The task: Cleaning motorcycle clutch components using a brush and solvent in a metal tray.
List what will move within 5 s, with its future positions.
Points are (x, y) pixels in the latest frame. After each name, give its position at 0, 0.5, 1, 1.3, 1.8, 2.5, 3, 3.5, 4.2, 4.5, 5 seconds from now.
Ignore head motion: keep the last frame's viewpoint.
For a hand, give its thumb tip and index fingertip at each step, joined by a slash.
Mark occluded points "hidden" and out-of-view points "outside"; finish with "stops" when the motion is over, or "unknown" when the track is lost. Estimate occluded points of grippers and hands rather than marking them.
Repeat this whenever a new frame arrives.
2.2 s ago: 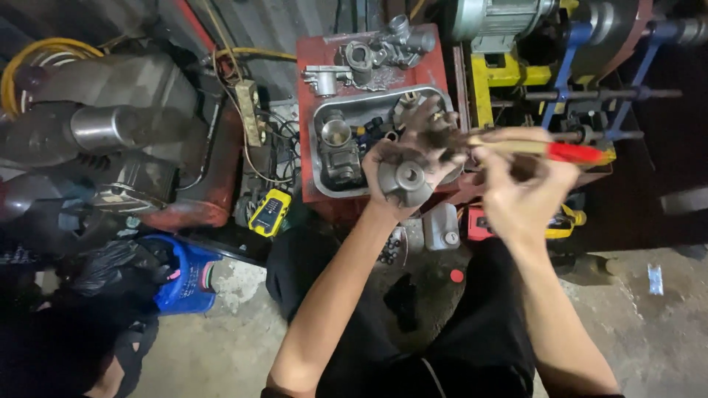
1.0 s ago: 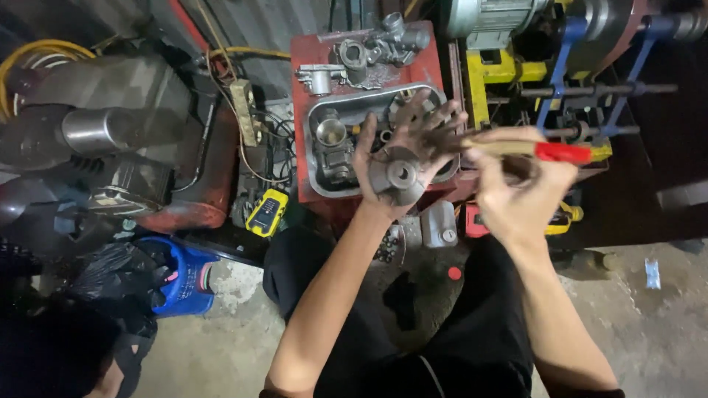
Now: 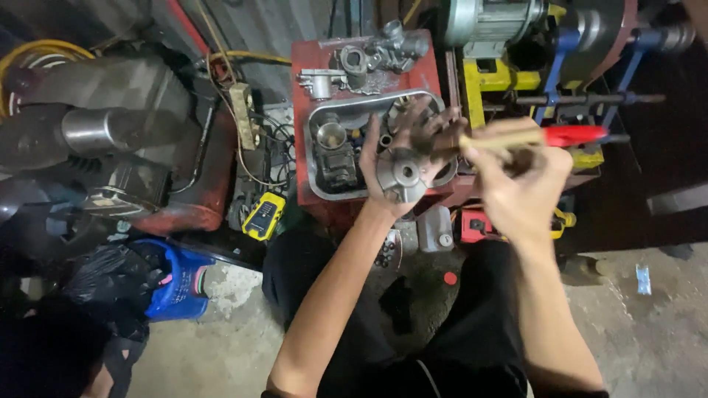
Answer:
wooden paintbrush with red handle tip: (511, 138) (505, 145) (482, 161) (472, 160) (497, 129) (509, 178) (492, 165) (478, 192) (438, 121) (437, 115) (440, 82)
round notched metal clutch plate: (404, 175) (400, 175) (401, 175) (400, 179) (407, 188) (404, 184) (403, 170) (390, 178) (379, 170) (385, 162) (395, 122)
left hand: (368, 116)/(424, 93) (366, 116)/(428, 93) (362, 120)/(427, 90) (364, 118)/(428, 94) (368, 122)/(438, 100) (367, 119)/(442, 104) (358, 136)/(393, 136) (367, 142)/(389, 150) (360, 150)/(380, 133) (361, 140)/(385, 122) (376, 89)/(390, 90)
right hand: (459, 145)/(466, 141) (461, 153)/(469, 151) (452, 165)/(466, 159) (444, 162)/(450, 161) (454, 140)/(456, 146) (475, 180)/(485, 182) (472, 164)/(481, 154) (436, 189)/(443, 184) (406, 137)/(414, 120) (420, 129)/(431, 98) (406, 109)/(419, 76)

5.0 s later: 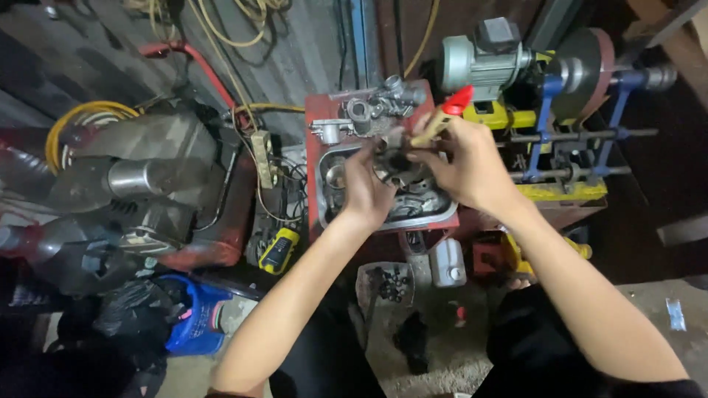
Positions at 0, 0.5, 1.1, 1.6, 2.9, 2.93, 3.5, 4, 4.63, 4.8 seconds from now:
wooden paintbrush with red handle tip: (430, 128) (438, 112) (422, 137) (454, 119) (452, 126) (442, 135) (447, 127) (438, 119) (434, 121) (446, 128)
round notched metal clutch plate: (396, 161) (390, 164) (395, 166) (400, 166) (397, 165) (397, 164) (401, 162) (394, 141) (399, 147) (401, 159)
left hand: (379, 133)/(391, 134) (375, 138)/(391, 139) (381, 138)/(394, 139) (385, 137)/(393, 135) (382, 147)/(401, 141) (382, 144)/(400, 143) (383, 140)/(404, 133) (374, 123)/(394, 110) (381, 127)/(394, 111) (387, 137)/(398, 124)
right hand: (403, 152)/(412, 124) (407, 141)/(416, 121) (405, 162)/(411, 150) (420, 137)/(427, 126) (418, 144)/(425, 139) (413, 154)/(421, 146) (423, 141)/(427, 133) (421, 139)/(424, 129) (414, 138)/(418, 127) (418, 142)/(421, 135)

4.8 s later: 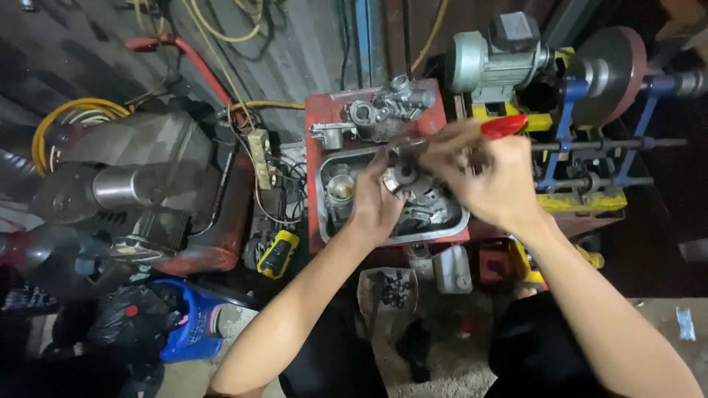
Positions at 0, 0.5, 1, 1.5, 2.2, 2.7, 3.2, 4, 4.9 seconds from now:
wooden paintbrush with red handle tip: (458, 143) (447, 153) (468, 159) (458, 147) (472, 141) (451, 161) (487, 136) (450, 160) (462, 170)
round notched metal clutch plate: (406, 172) (397, 190) (404, 205) (410, 208) (408, 209) (410, 207) (412, 209) (415, 212) (408, 205)
left hand: (391, 148)/(403, 134) (377, 165)/(390, 165) (380, 180)/(405, 174) (392, 180)/(413, 180) (390, 180)/(412, 175) (392, 179)/(410, 181) (391, 182)/(404, 182) (393, 184)/(414, 185) (372, 168)/(400, 167)
right hand: (427, 157)/(431, 151) (427, 179)/(432, 172) (431, 186)/(439, 178) (439, 175)/(440, 171) (437, 172)/(449, 161) (434, 192)/(441, 184) (445, 166)/(453, 159) (436, 193)/(438, 187) (437, 188)/(431, 184)

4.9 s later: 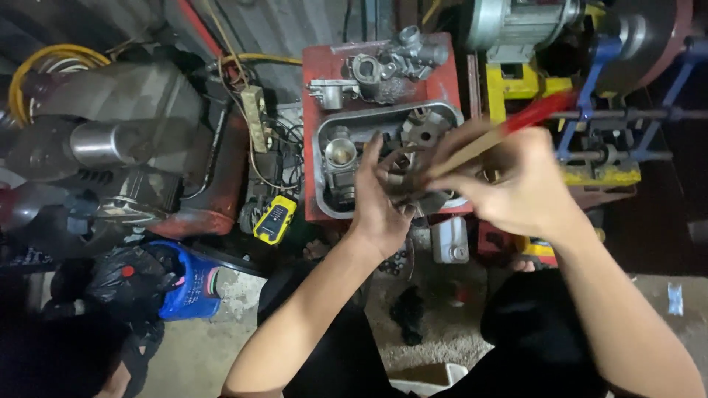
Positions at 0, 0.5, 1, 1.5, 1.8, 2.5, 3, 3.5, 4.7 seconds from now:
wooden paintbrush with red handle tip: (478, 146) (490, 113) (463, 149) (502, 122) (493, 120) (509, 142) (483, 143) (471, 147) (476, 167)
left hand: (376, 139)/(406, 138) (377, 140)/(406, 143) (381, 139)/(415, 149) (384, 144)/(417, 147) (380, 143)/(417, 147) (377, 144)/(402, 141) (393, 140)/(417, 138) (394, 151)/(420, 146) (368, 142)/(424, 151)
right hand: (447, 165)/(442, 160) (461, 143)/(453, 139) (444, 177)/(441, 165) (457, 151)/(457, 147) (457, 149)/(456, 142) (479, 143)/(460, 132) (461, 150)/(452, 143) (448, 173)/(447, 170) (442, 196)/(445, 188)

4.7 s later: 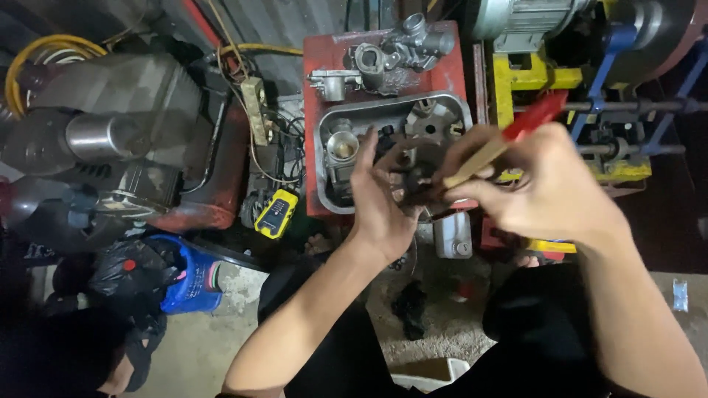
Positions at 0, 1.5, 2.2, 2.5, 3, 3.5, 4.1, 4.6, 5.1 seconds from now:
wooden paintbrush with red handle tip: (481, 157) (505, 136) (471, 140) (481, 146) (511, 115) (479, 131) (474, 147) (506, 103) outside
round notched metal clutch plate: (414, 174) (410, 171) (414, 167) (410, 168) (407, 168) (410, 165) (406, 166) (412, 169) (506, 219)
left hand: (368, 132)/(426, 141) (359, 133)/(409, 137) (395, 136)/(409, 139) (387, 135)/(398, 126) (382, 133)/(382, 122) (382, 131)/(378, 125) (383, 133)/(378, 124) (393, 132)/(389, 126) (503, 176)/(531, 187)
right hand: (446, 188)/(448, 180) (457, 160)/(459, 150) (450, 167)/(448, 157) (450, 175)/(448, 165) (469, 146)/(466, 143) (453, 165)/(452, 164) (446, 174)/(445, 173) (485, 137)/(480, 142) (659, 278)/(657, 280)

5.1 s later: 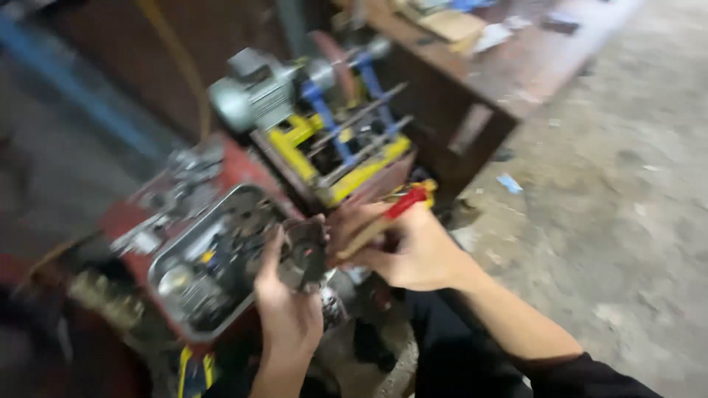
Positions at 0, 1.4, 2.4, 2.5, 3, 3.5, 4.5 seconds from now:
wooden paintbrush with red handle tip: (367, 232) (330, 348) (291, 266) (274, 247) (327, 214) (394, 242) (375, 250)
round notched metal clutch plate: (303, 253) (297, 349) (269, 291) (263, 285) (263, 287) (214, 244) hidden
left hand: (276, 229)/(301, 222) (266, 339)/(281, 330) (235, 279)/(248, 269) (228, 271)/(243, 262) (242, 277)/(240, 274) (220, 245)/(224, 234) (228, 242)/(238, 224)
right hand: (337, 247)/(342, 247) (316, 383)/(324, 371) (269, 301)/(261, 292) (266, 281)/(260, 273) (291, 245)/(299, 232) (381, 261)/(380, 255) (367, 264)/(366, 251)

